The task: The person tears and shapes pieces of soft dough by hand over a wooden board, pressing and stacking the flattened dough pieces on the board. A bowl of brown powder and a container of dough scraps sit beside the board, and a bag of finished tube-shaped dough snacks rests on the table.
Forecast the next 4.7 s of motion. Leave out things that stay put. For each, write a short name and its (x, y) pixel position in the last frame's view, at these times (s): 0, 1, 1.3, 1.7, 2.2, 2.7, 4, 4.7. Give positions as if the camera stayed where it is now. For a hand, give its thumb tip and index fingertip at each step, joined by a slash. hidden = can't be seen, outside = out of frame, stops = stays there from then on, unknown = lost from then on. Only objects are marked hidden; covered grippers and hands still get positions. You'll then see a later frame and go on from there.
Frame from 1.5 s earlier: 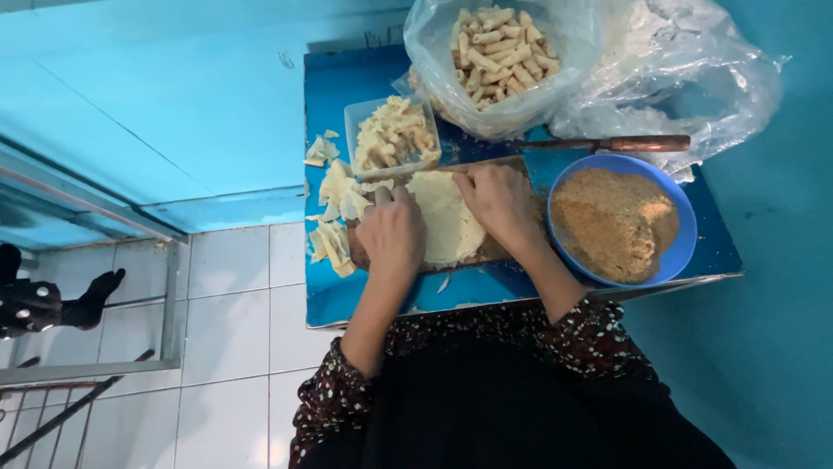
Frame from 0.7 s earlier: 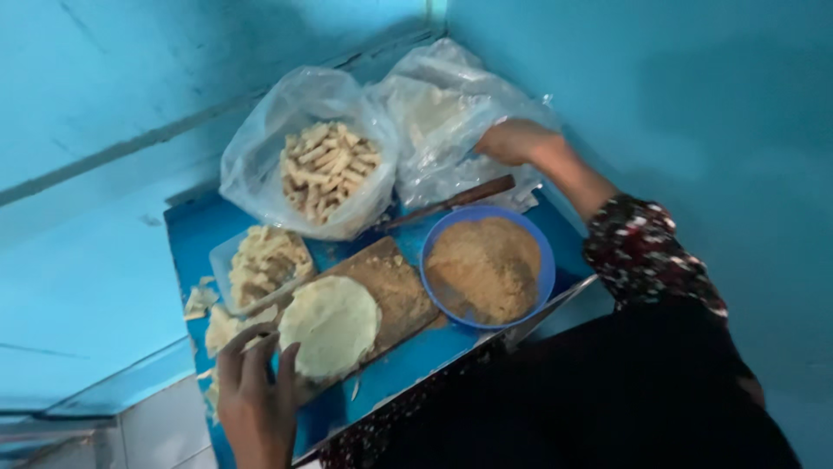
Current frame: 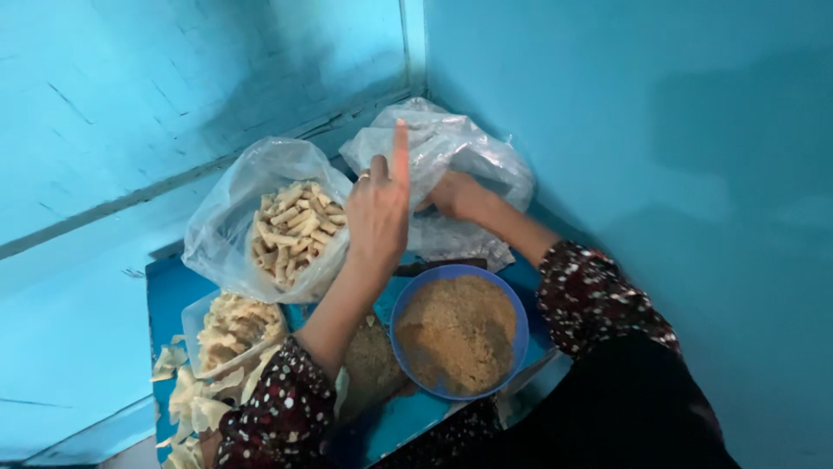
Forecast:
crumpled clear plastic bag: (440, 169) (439, 168) (439, 165) (442, 169) (439, 167) (448, 168) (451, 188) (451, 188)
stack of round dough wrappers: hidden hidden hidden hidden hidden (401, 134) (323, 432) (279, 427)
left hand: (390, 186)/(393, 125) (388, 186)/(392, 143) (401, 180)/(400, 140) (429, 175)/(415, 128) (419, 136)/(420, 100) (405, 97)/(343, 89) outside/(285, 385) (284, 432)/(315, 401)
right hand: (419, 198)/(408, 187) (391, 209)/(387, 206) (399, 188)/(401, 179) (413, 193)/(422, 181) (384, 179)/(378, 145) (409, 162)/(404, 149) (369, 464)/(348, 429) (315, 442)/(310, 427)

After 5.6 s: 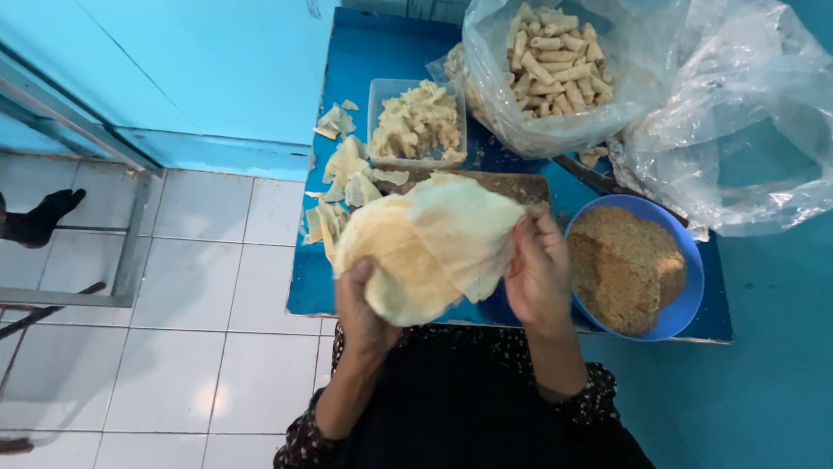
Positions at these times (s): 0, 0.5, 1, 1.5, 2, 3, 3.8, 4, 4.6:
stack of round dough wrappers: (397, 258) (244, 277) (265, 276) (269, 273) (300, 273) (389, 243) (399, 238) (407, 249) (391, 255)
thin round dough wrapper: (469, 232) (451, 224) (436, 228) (445, 222) (437, 221) (414, 214) stops
thin round dough wrapper: hidden hidden hidden hidden hidden hidden hidden (425, 289) (431, 273)
left hand: (364, 261)/(379, 233) (207, 304)/(204, 262) (227, 300)/(231, 262) (231, 296)/(237, 259) (229, 290)/(269, 248) (395, 275)/(399, 258) (406, 286)/(392, 246) (402, 286)/(399, 246) (404, 284)/(380, 252)
right hand: (528, 218)/(521, 212) (514, 203)/(517, 178) (483, 215)/(483, 179) (490, 211)/(497, 174) (477, 226)/(486, 190) (435, 279)/(424, 271) (432, 276)/(424, 268) (433, 258)/(429, 260) (443, 260)/(448, 240)

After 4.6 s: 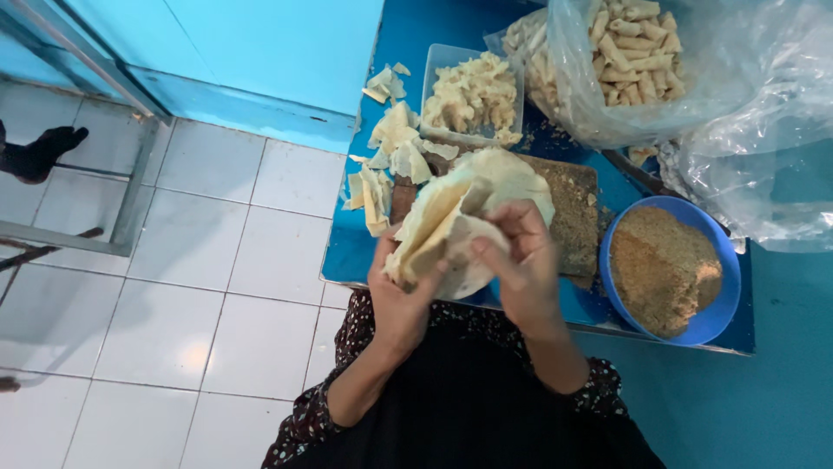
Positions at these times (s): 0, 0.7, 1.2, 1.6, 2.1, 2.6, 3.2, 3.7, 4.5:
stack of round dough wrappers: (427, 232) (413, 227) (375, 216) (353, 234) (296, 246) (304, 245) (410, 239) (429, 239) (443, 243)
thin round dough wrapper: (469, 254) (472, 250) (452, 242) (548, 231) (507, 203) stops
left hand: (437, 262)/(416, 227) (397, 244)/(401, 220) (348, 237)/(358, 208) (296, 240)/(327, 211) (245, 256)/(265, 229) (253, 253)/(276, 228) (340, 231)/(397, 212) (398, 247)/(411, 220) (434, 267)/(439, 238)
right hand: (481, 242)/(489, 223) (483, 245)/(498, 197) (483, 254)/(511, 181) (603, 223)/(644, 150) (523, 236)/(495, 200) (498, 257)/(493, 249) (439, 313)/(440, 285) (462, 263)/(458, 258) (464, 273)/(483, 258)

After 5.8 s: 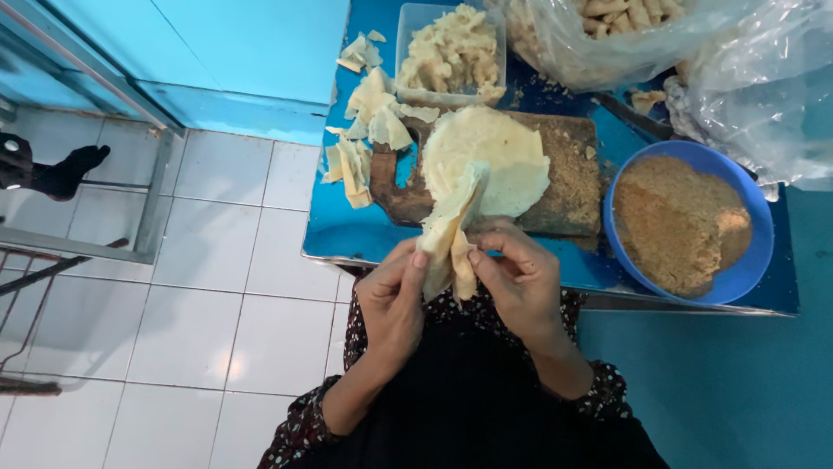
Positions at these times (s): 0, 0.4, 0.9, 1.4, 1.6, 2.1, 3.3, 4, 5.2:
stack of round dough wrappers: (452, 232) (453, 234) (460, 239) (452, 240) (461, 238) (466, 255) (423, 257) (400, 279) (419, 269)
left hand: (423, 258)/(439, 246) (447, 267)/(442, 245) (448, 270)/(441, 248) (450, 285)/(437, 268) (444, 278)/(436, 265) (440, 292)/(431, 286) (419, 281)/(397, 243) (387, 274)/(380, 256) (414, 283)/(411, 258)
right hand: (472, 253)/(467, 246) (471, 266)/(468, 256) (482, 273)/(477, 264) (468, 279)/(466, 276) (461, 278)/(464, 275) (472, 286)/(471, 260) (452, 254)/(460, 247) (478, 257)/(477, 235) (461, 263)/(482, 234)

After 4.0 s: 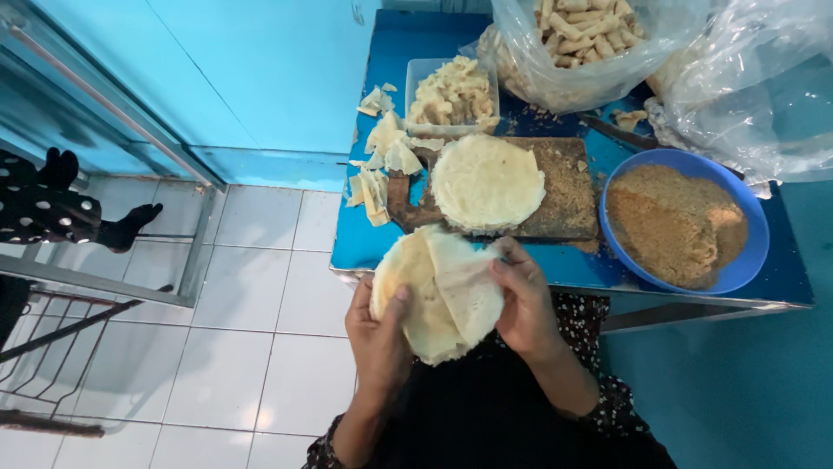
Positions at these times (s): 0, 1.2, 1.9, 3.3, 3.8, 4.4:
stack of round dough wrappers: (419, 293) (436, 284) (345, 293) (331, 288) (330, 289) (351, 286)
thin round dough wrapper: (469, 280) (480, 275) (571, 254) (484, 181) (486, 181) (477, 170)
left hand: (406, 289)/(400, 273) (432, 297)/(428, 275) (301, 285)/(313, 270) (290, 281)/(301, 271) (290, 283)/(300, 274) (309, 284)/(318, 267)
right hand: (487, 267)/(486, 249) (474, 276)/(491, 248) (601, 236)/(568, 217) (525, 188)/(538, 181) (528, 189)/(541, 181) (503, 215)/(508, 198)

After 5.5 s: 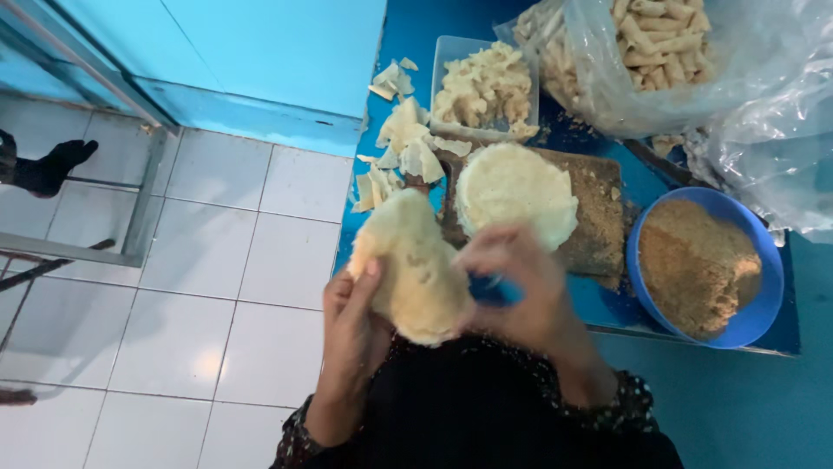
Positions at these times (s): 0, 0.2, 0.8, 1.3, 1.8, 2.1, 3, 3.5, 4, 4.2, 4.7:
stack of round dough wrappers: (410, 267) (430, 248) (435, 262) (386, 273) (321, 266) (326, 266) (452, 253) (463, 262) (461, 281) (474, 279) (445, 274)
thin round dough wrapper: hidden hidden (487, 249) (541, 255) (516, 196) stops
left hand: (369, 263)/(390, 240) (370, 264)/(406, 228) (423, 264)/(418, 251) (333, 277)/(331, 251) (275, 268)/(280, 247) (284, 268)/(287, 250) (464, 300)/(460, 289) (452, 292)/(457, 295) (458, 298)/(460, 288) (471, 304)/(461, 300) (454, 279)/(450, 246)
right hand: (452, 285)/(464, 247) (451, 278)/(457, 256) (514, 243)/(492, 223) (592, 225)/(551, 214) (519, 232)/(513, 223) (507, 244)/(500, 235) (487, 294)/(481, 272) (494, 300)/(486, 280) (514, 288)/(508, 279) (506, 290)/(503, 260) (485, 302)/(477, 264)

